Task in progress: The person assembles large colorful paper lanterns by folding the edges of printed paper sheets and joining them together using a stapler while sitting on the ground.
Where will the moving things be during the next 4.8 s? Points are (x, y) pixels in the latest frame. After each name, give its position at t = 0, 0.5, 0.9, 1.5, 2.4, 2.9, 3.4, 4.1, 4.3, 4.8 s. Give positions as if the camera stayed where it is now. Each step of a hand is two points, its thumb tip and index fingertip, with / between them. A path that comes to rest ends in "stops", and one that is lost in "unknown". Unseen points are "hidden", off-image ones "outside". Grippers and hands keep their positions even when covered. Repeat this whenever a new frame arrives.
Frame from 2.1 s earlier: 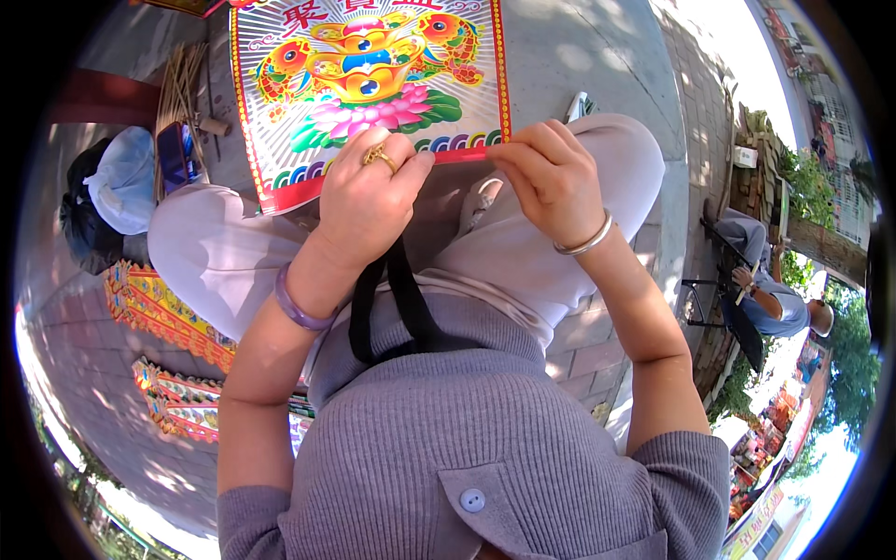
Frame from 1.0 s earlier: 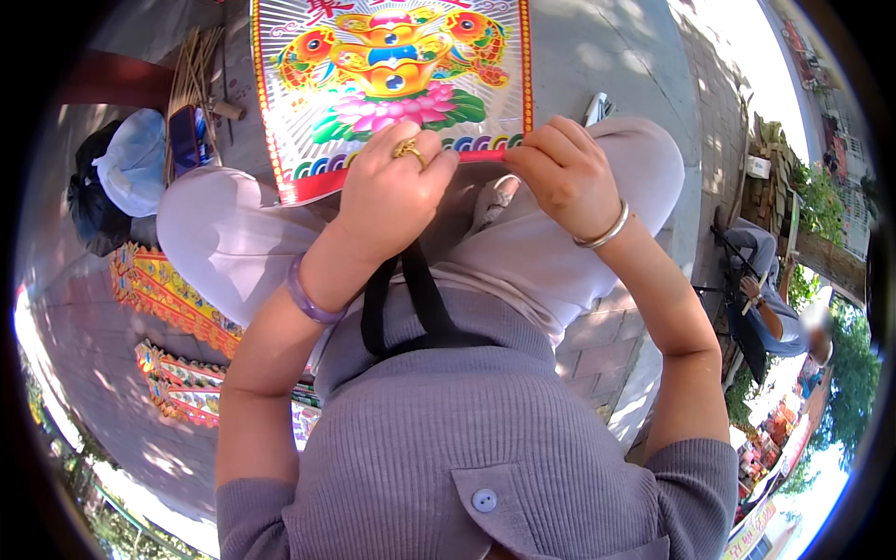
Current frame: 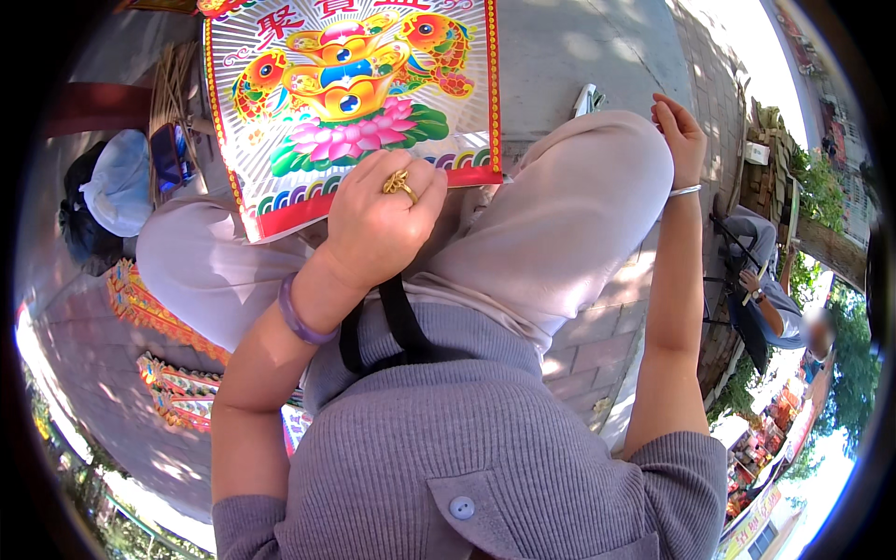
colorful paper lantern: (347, 73) (352, 66) (345, 65) (347, 68) (347, 78) (348, 73) (351, 72) (352, 62) (350, 38) (352, 27)
white and gray stapler: (587, 101) (587, 101) (637, 96) (541, 284) (513, 261) (534, 247) (538, 243) (456, 258) (458, 254) (474, 257)
left hand: (426, 197)/(429, 181) (418, 209)/(432, 178) (419, 200)/(428, 175) (437, 200)/(439, 182) (442, 201)/(439, 195) (366, 216)/(363, 209) (369, 213)/(377, 200) (386, 221)/(380, 218) (385, 222)/(377, 225) (362, 225)/(365, 210)
right hand: (658, 105)/(653, 97) (574, 155)/(572, 156) (633, 112)/(611, 106) (544, 309)/(533, 318) (493, 268)/(509, 285) (530, 260)/(542, 271) (537, 255)/(548, 269) (433, 273)/(454, 301) (432, 278)/(460, 292) (446, 281)/(469, 282)

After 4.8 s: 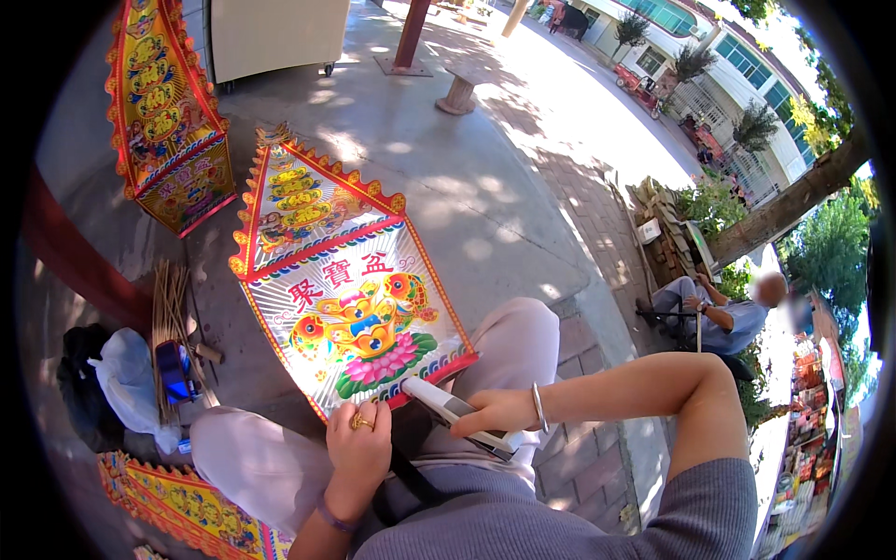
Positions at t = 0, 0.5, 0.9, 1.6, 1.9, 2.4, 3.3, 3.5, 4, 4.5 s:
colorful paper lantern: (347, 287) (345, 286) (346, 291) (348, 314) (350, 319) (351, 323) (348, 323) (346, 323) (340, 296) (342, 296)
white and gray stapler: (459, 416) (459, 412) (473, 409) (481, 405) (480, 400) (481, 401) (465, 417) (436, 436) (398, 453) (400, 456)
left hand: (381, 417)/(381, 407) (361, 425)/(362, 416) (357, 432)/(360, 419) (351, 434)/(353, 421) (348, 435)/(352, 423) (348, 441)/(349, 424) (342, 448)/(340, 428) (343, 446)/(339, 426) (336, 444)/(337, 427) (333, 438)/(333, 429)
right hand: (447, 434)/(460, 438) (452, 430)/(462, 433) (463, 428)/(468, 430) (473, 423)/(481, 428) (473, 419)/(481, 426) (470, 416)/(482, 426) (451, 438)/(465, 449) (417, 460)/(438, 470) (374, 466)/(408, 477) (393, 470)/(418, 470)

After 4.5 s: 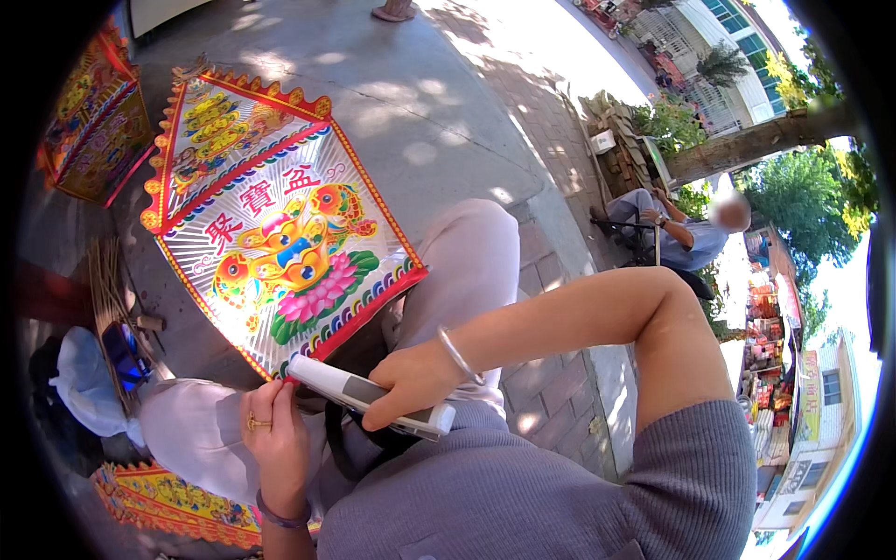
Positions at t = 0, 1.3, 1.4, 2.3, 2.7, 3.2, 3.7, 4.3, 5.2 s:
colorful paper lantern: (273, 224) (221, 155) (216, 179) (223, 234) (226, 241) (219, 248) (226, 251) (236, 263) (237, 235)
white and gray stapler: (367, 398) (441, 196) (439, 197) stops
left hand: (290, 394)/(288, 385) (251, 332)/(247, 331) (279, 331)/(276, 328) (306, 355)/(305, 338) (319, 367)/(316, 350) (312, 355)/(308, 338) (301, 341)/(297, 334) (301, 347)/(305, 336) (324, 340)/(324, 332)
right hand: (361, 424)/(390, 415) (430, 220)/(453, 212) (429, 220)/(452, 211) (311, 312)/(278, 283) (310, 327)/(296, 318) (304, 317)/(296, 310) (308, 320)/(301, 315) (328, 330)/(318, 325) (351, 334)/(345, 326)

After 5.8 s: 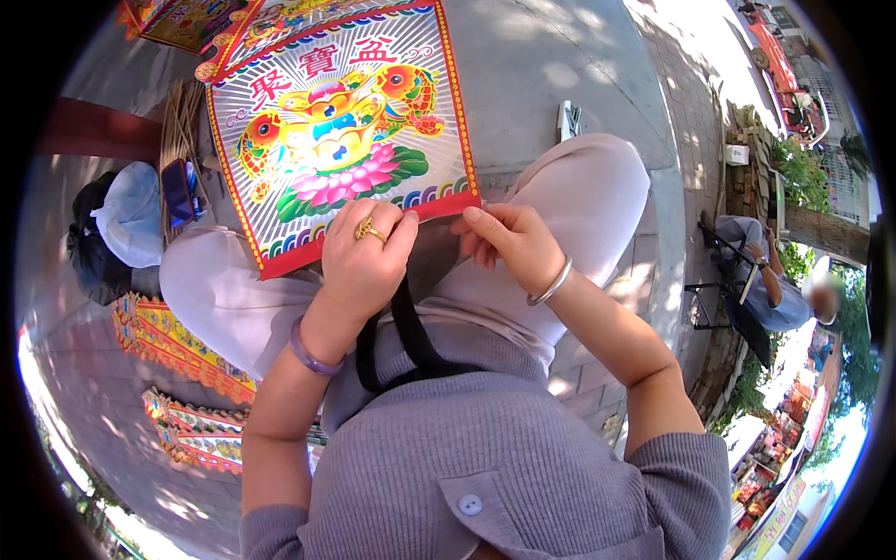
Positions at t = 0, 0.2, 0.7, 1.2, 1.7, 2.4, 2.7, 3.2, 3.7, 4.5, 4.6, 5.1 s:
white and gray stapler: (568, 122) (568, 122) (568, 122) (568, 122) (568, 122) (568, 122) (568, 122) (568, 122) (572, 118) (523, 280) (517, 275) (502, 270)
left hand: (404, 228)/(409, 217) (404, 231)/(409, 220) (410, 226)/(421, 213) (421, 229)/(426, 214) (418, 230)/(426, 213) (422, 231)/(427, 215) (422, 231)/(431, 213) (417, 237)/(432, 213) (421, 234)/(431, 216) (430, 231)/(431, 218) stops
right hand: (467, 214)/(457, 236) (463, 204)/(452, 228) (462, 203)/(454, 225) (527, 193)/(518, 193) (484, 223)/(468, 205) (477, 221)/(466, 206) (471, 219)/(466, 205) (611, 109)/(614, 112) (575, 136)/(571, 146) (535, 323)/(527, 337) (524, 319)/(526, 337) (497, 300)/(501, 323)

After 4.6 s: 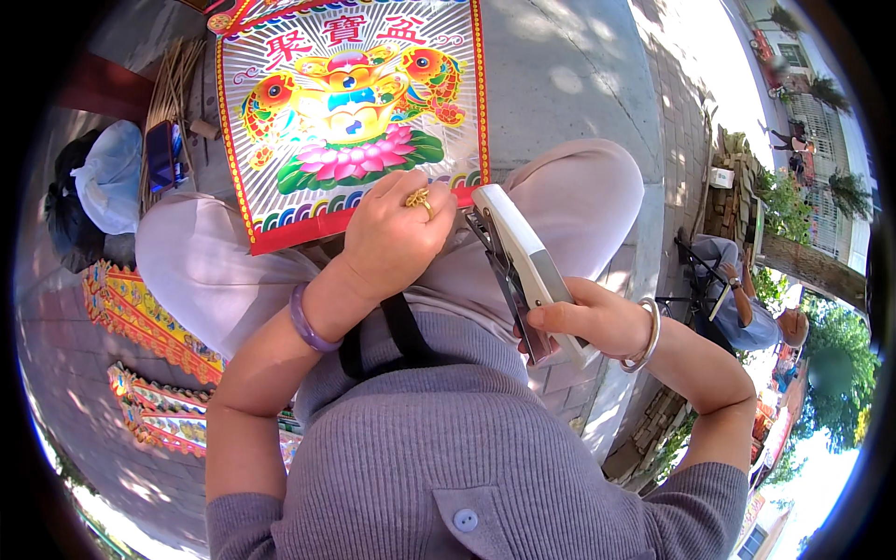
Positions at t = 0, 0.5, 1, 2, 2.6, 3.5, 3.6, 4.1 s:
colorful paper lantern: (350, 87) (348, 88) (349, 89) (354, 97) (357, 97) (359, 99) (359, 99) (367, 97)
white and gray stapler: (524, 273) (507, 267) (497, 265) (516, 254) (475, 272) (429, 276) (431, 277) (447, 271)
left hand: (437, 218)/(438, 206) (438, 217)/(442, 203) (439, 220)/(438, 214) (360, 238)/(362, 224) (369, 243)/(366, 229) (380, 244)/(373, 236) (380, 245)/(374, 236) (347, 246)/(348, 232)
right hand: (528, 317)/(524, 335) (504, 297)/(501, 319) (490, 285)/(494, 311) (537, 273)/(540, 285) (492, 319)/(496, 329) (434, 307)/(448, 329) (436, 309)/(449, 330) (470, 295)/(480, 313)

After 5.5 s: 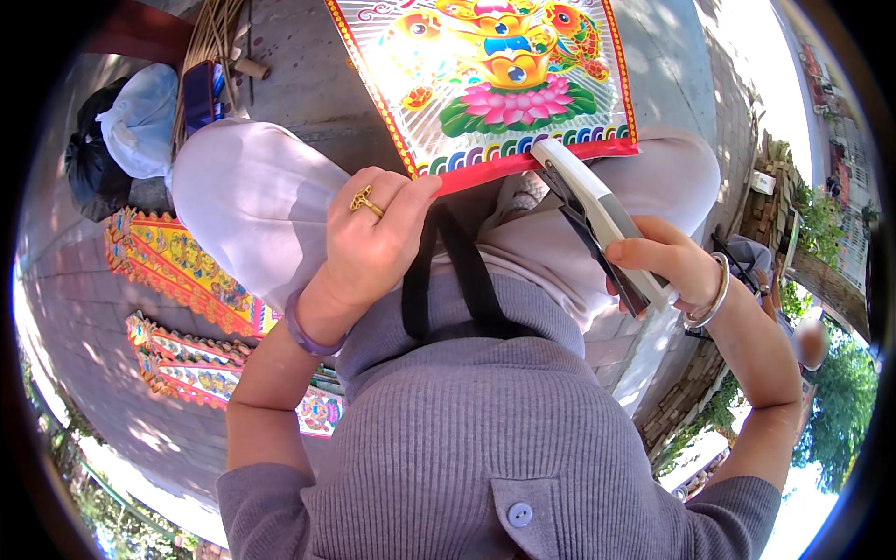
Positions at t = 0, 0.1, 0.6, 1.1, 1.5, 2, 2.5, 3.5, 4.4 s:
colorful paper lantern: (501, 49) (502, 49) (505, 50) (503, 53) (503, 58) (503, 58) (499, 54) (491, 23) (465, 8)
white and gray stapler: (598, 224) (599, 224) (600, 223) (597, 226) (595, 229) (591, 229) (515, 256) (508, 255) (473, 243)
left hand: (424, 198)/(432, 181) (424, 197)/(431, 179) (421, 209)/(429, 190) (414, 220)/(428, 193) (420, 217)/(432, 196) (421, 215)/(434, 192) (424, 211)/(433, 193) (421, 213)/(429, 196) outside
right hand: (609, 247)/(608, 268) (610, 246)/(607, 267) (609, 246)/(607, 266) (609, 249)/(604, 266) (606, 248)/(603, 266) (593, 256)/(592, 278) (516, 293)/(527, 312) (493, 287)/(515, 312) (467, 293)/(476, 288)

